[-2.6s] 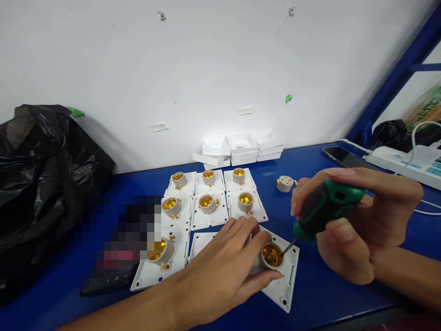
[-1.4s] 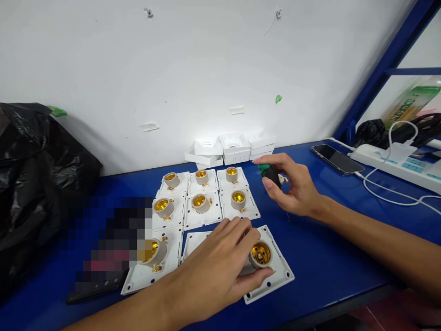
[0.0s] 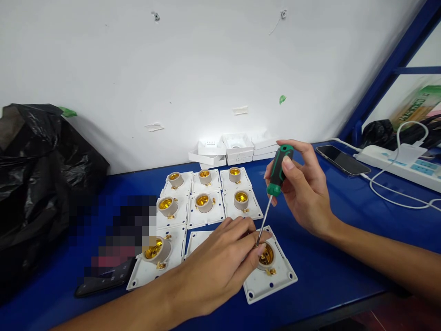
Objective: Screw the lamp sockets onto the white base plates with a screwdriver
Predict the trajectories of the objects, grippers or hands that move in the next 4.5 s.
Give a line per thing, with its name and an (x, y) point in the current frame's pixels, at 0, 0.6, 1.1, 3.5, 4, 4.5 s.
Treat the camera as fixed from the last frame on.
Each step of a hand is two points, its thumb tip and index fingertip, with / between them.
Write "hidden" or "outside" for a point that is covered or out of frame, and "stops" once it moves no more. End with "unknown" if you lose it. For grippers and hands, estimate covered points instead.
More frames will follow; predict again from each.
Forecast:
green and black screwdriver: (277, 177) (292, 180) (300, 194) hidden hidden (288, 215)
left hand: (263, 247)/(268, 259) (266, 252)/(270, 251) (273, 270)/(265, 252) stops
right hand: (280, 163)/(280, 146) (298, 172)/(306, 144) (300, 198)/(314, 162) unknown

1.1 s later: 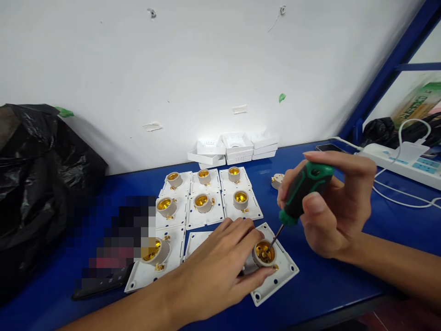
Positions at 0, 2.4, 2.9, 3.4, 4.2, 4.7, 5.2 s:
green and black screwdriver: (300, 195) hidden hidden (287, 217) (281, 216) (279, 218) (276, 223)

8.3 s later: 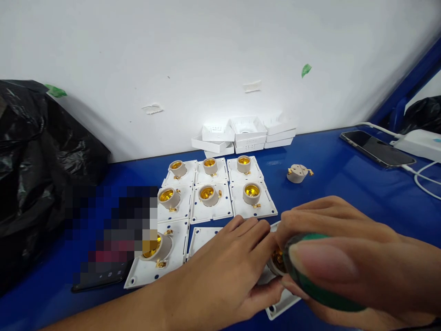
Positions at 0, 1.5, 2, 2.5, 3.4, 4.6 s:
green and black screwdriver: (317, 276) (319, 292) (312, 292) (312, 292) (317, 293) (304, 292)
left hand: (293, 283)/(286, 258) (292, 281)/(279, 264) (291, 277)/(283, 267) (288, 275)/(282, 270) (296, 277)/(281, 278) (294, 269)/(281, 261)
right hand: (282, 281)/(254, 253) (286, 314)/(280, 275) (286, 301)/(287, 282) (289, 312)/(280, 286) (291, 303)/(288, 295) (299, 319)/(295, 308)

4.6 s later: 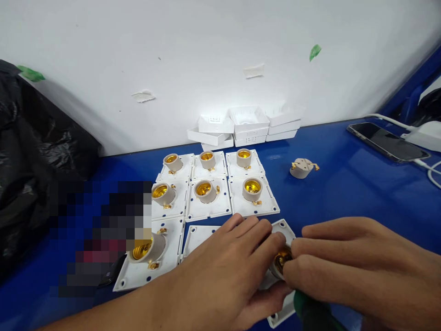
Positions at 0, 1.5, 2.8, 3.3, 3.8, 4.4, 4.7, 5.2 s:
white square base plate: (285, 289) (292, 282) stops
left hand: (298, 276)/(283, 264) (296, 291)/(281, 272) (292, 290)/(282, 261) (292, 290)/(286, 257) (291, 291)/(287, 257) (291, 291)/(292, 254) (293, 290)/(285, 260) (292, 290)/(284, 260)

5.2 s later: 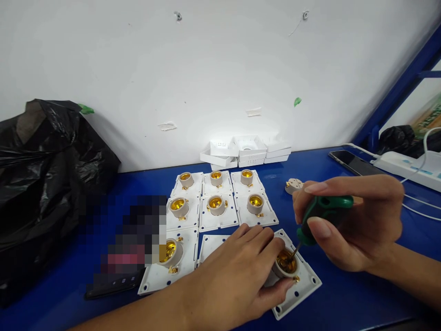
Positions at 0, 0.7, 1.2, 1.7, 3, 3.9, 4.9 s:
green and black screwdriver: (320, 217) (306, 216) (306, 216) (304, 216) (298, 210) (278, 202) (270, 200)
left hand: (294, 287)/(286, 262) (298, 291)/(287, 260) (298, 291)/(292, 255) (298, 290)/(289, 259) (299, 288)/(286, 262) (298, 287)/(287, 260) (297, 286)/(283, 265)
right hand: (298, 225)/(319, 186) (302, 224)/(297, 189) (299, 223)/(293, 188) (298, 229)/(298, 189) (282, 233)/(285, 183) (275, 232)/(266, 170) unknown

